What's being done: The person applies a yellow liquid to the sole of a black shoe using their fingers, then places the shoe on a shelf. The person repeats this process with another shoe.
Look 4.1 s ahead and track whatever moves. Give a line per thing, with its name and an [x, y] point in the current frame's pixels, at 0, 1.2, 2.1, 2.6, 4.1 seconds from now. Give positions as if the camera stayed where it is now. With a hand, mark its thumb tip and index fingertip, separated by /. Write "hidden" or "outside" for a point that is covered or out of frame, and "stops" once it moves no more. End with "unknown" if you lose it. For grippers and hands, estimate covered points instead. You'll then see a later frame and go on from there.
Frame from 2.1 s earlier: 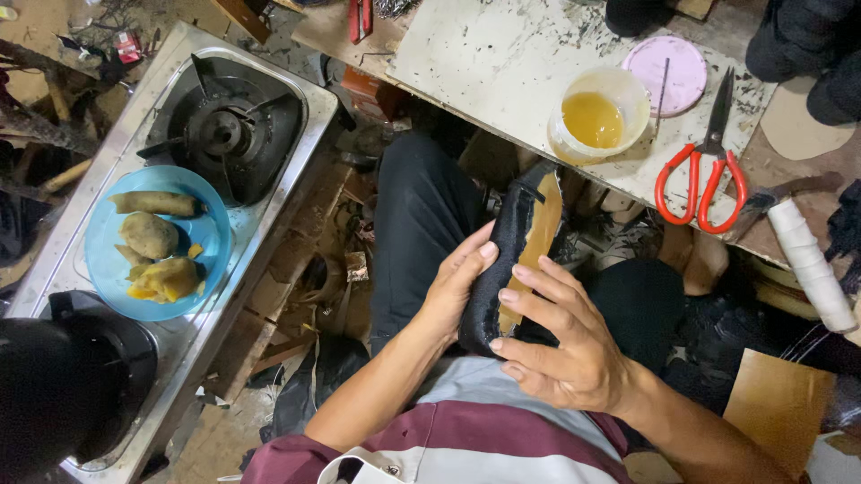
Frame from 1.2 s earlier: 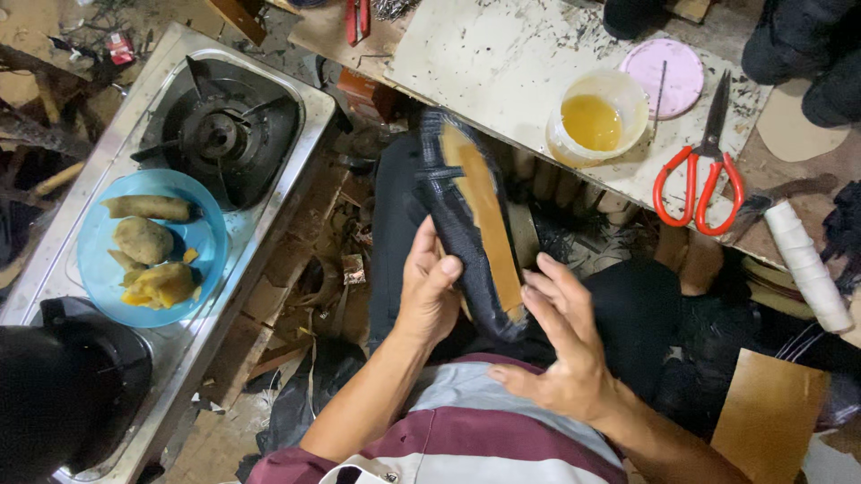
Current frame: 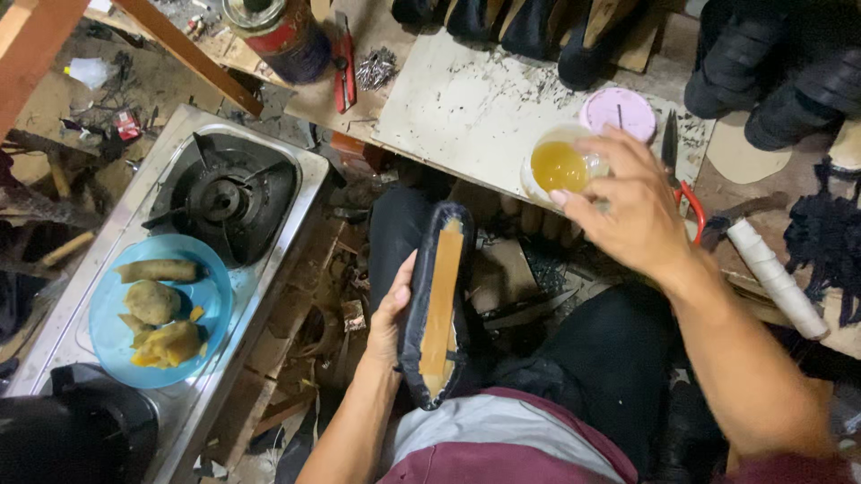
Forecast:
black shoe on a wooden last with tan sole: [439, 304] [470, 320] [465, 322] [449, 316] [485, 321]
left hand: [403, 289]/[431, 246] [444, 296]/[470, 260] [439, 282]/[468, 260] [415, 291]/[442, 258] [459, 308]/[474, 263]
right hand: [557, 206]/[579, 209] [539, 261]/[529, 228] [521, 264]/[514, 242] [534, 209]/[558, 181] [518, 277]/[508, 252]

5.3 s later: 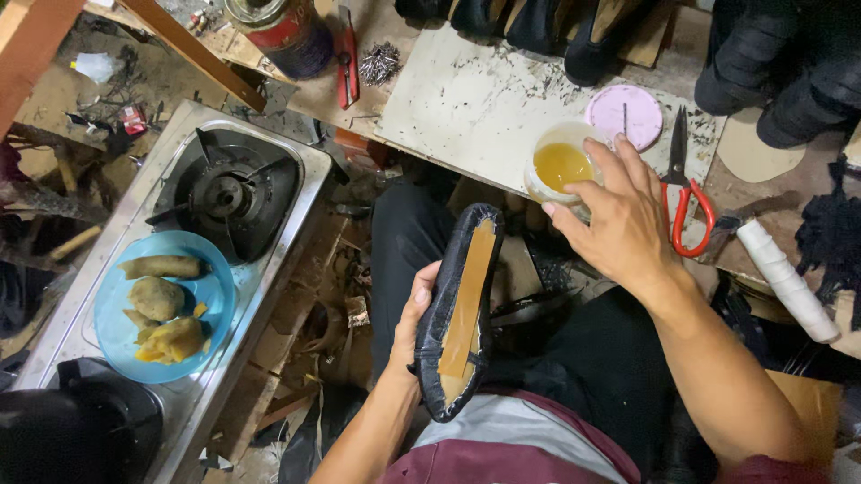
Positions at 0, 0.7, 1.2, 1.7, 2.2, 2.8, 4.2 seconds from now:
black shoe on a wooden last with tan sole: [459, 312] [477, 308] [486, 308] [490, 307] [492, 308] [489, 314] [489, 317]
left hand: [425, 288]/[451, 263] [442, 290]/[468, 256] [457, 291]/[477, 255] [458, 287]/[477, 256] [461, 286]/[483, 259] [460, 284]/[489, 267] [463, 284]/[498, 275]
right hand: [554, 213]/[570, 188] [548, 254]/[557, 255] [509, 345]/[502, 313] [505, 381]/[488, 323] [485, 393]/[465, 345] [511, 351]/[503, 327] [566, 197]/[587, 193]

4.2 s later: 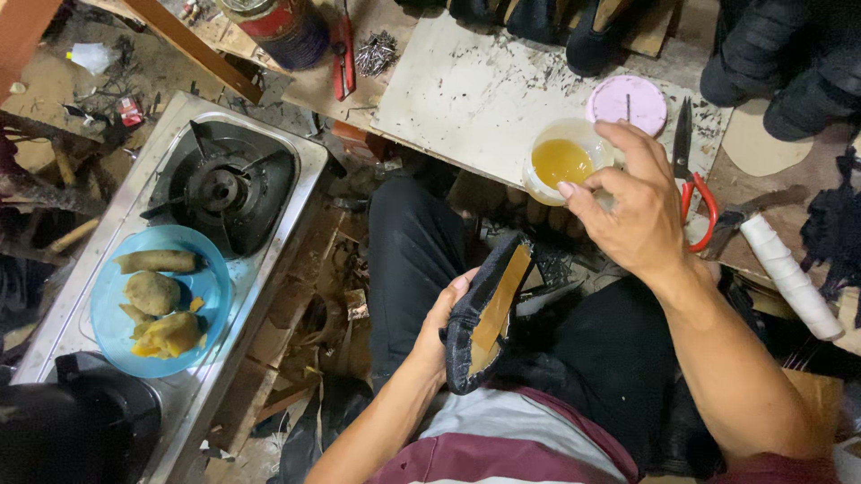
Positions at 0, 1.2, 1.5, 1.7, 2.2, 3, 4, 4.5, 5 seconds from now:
left hand: [461, 279]/[496, 270] [468, 270]/[493, 272] [470, 275]/[494, 263] [470, 276]/[491, 261] [457, 291]/[472, 260] [436, 293]/[465, 258] [448, 293]/[474, 266] [455, 293]/[483, 265] [453, 298]/[483, 272]
right hand: [565, 190]/[586, 187] [483, 413]/[465, 382] [485, 410]/[469, 382] [483, 390]/[470, 362] [546, 267]/[550, 243] [531, 204]/[556, 165] [574, 192]/[591, 205] [548, 287]/[539, 273] [568, 299]/[542, 255]

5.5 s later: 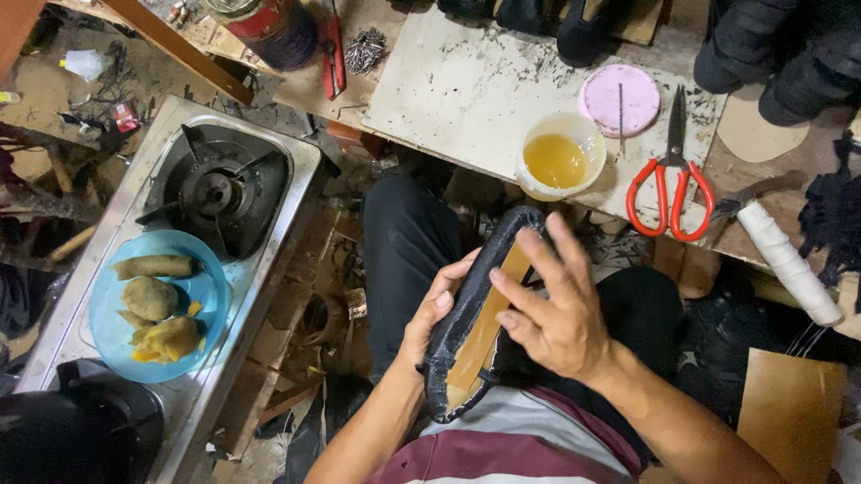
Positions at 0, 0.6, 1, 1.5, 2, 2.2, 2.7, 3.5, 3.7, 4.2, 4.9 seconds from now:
black shoe on a wooden last with tan sole: [482, 313] [470, 308] [467, 311] [475, 313] [481, 318] [478, 312] [480, 310] [466, 310] [458, 301] [454, 303] [489, 300]
left hand: [446, 296]/[477, 264] [435, 289]/[466, 251] [432, 291]/[462, 256] [440, 294]/[467, 263] [452, 295]/[478, 269] [445, 289]/[474, 260] [439, 293]/[479, 259] [426, 288]/[467, 260] [419, 278]/[455, 253] [416, 287]/[450, 257] [448, 284]/[480, 252]
right hand: [497, 313]/[495, 273] [544, 191]/[561, 155] [520, 199]/[550, 164] [547, 183]/[572, 183] [549, 186]/[569, 188] [562, 180]/[581, 188] [549, 294]/[529, 247] [503, 295]/[504, 260] [510, 287]/[520, 266] [541, 188]/[568, 169] [503, 339]/[480, 293]

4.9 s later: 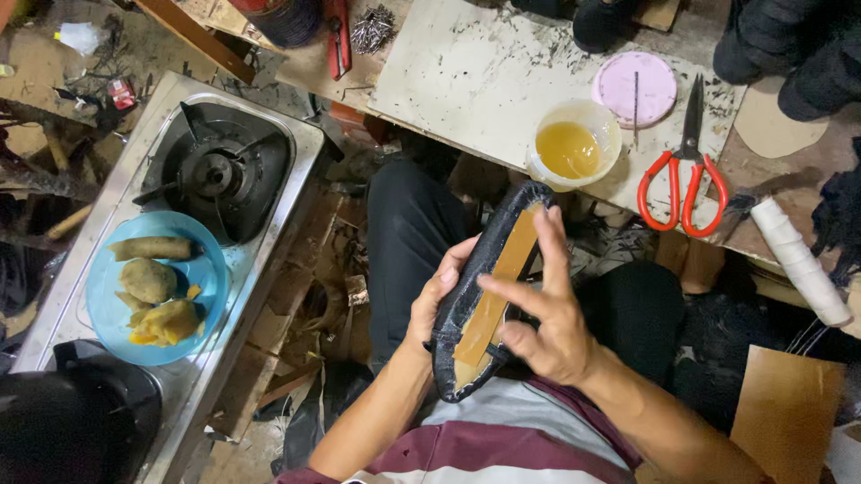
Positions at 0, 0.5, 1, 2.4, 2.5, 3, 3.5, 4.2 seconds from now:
black shoe on a wooden last with tan sole: [491, 290] [488, 286] [469, 281] [468, 270] [471, 268] [485, 196] [610, 156] outside
left hand: [450, 273]/[483, 242] [448, 259]/[480, 236] [435, 257]/[466, 237] [386, 268]/[466, 265] [399, 280]/[460, 267] [470, 278]/[495, 262] [429, 246]/[446, 219] [440, 255]/[445, 237]
right hand: [506, 330]/[483, 282] [483, 374]/[475, 340] [485, 379]/[478, 344] [544, 351]/[543, 268] [553, 343]/[548, 265] [522, 322]/[561, 245] [660, 299]/[694, 211] outside

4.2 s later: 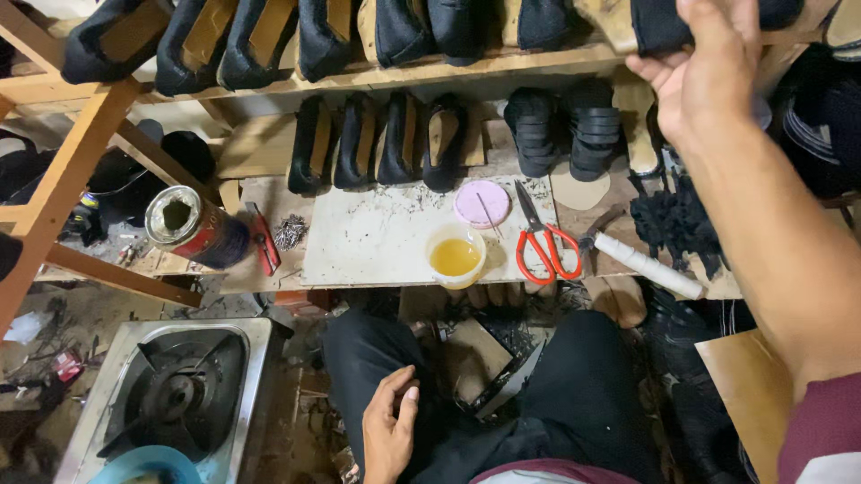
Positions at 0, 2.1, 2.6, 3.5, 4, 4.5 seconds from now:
black shoe on a wooden last with tan sole: [760, 13] hidden hidden hidden outside outside
black shoe on a wooden last with tan sole: [845, 27] [845, 27] [845, 27] [845, 27] [845, 27] outside
right hand: outside [511, 410]/[507, 382] [525, 434]/[523, 403] [524, 416]/[516, 398] [707, 125]/[731, 84] [727, 29]/outside

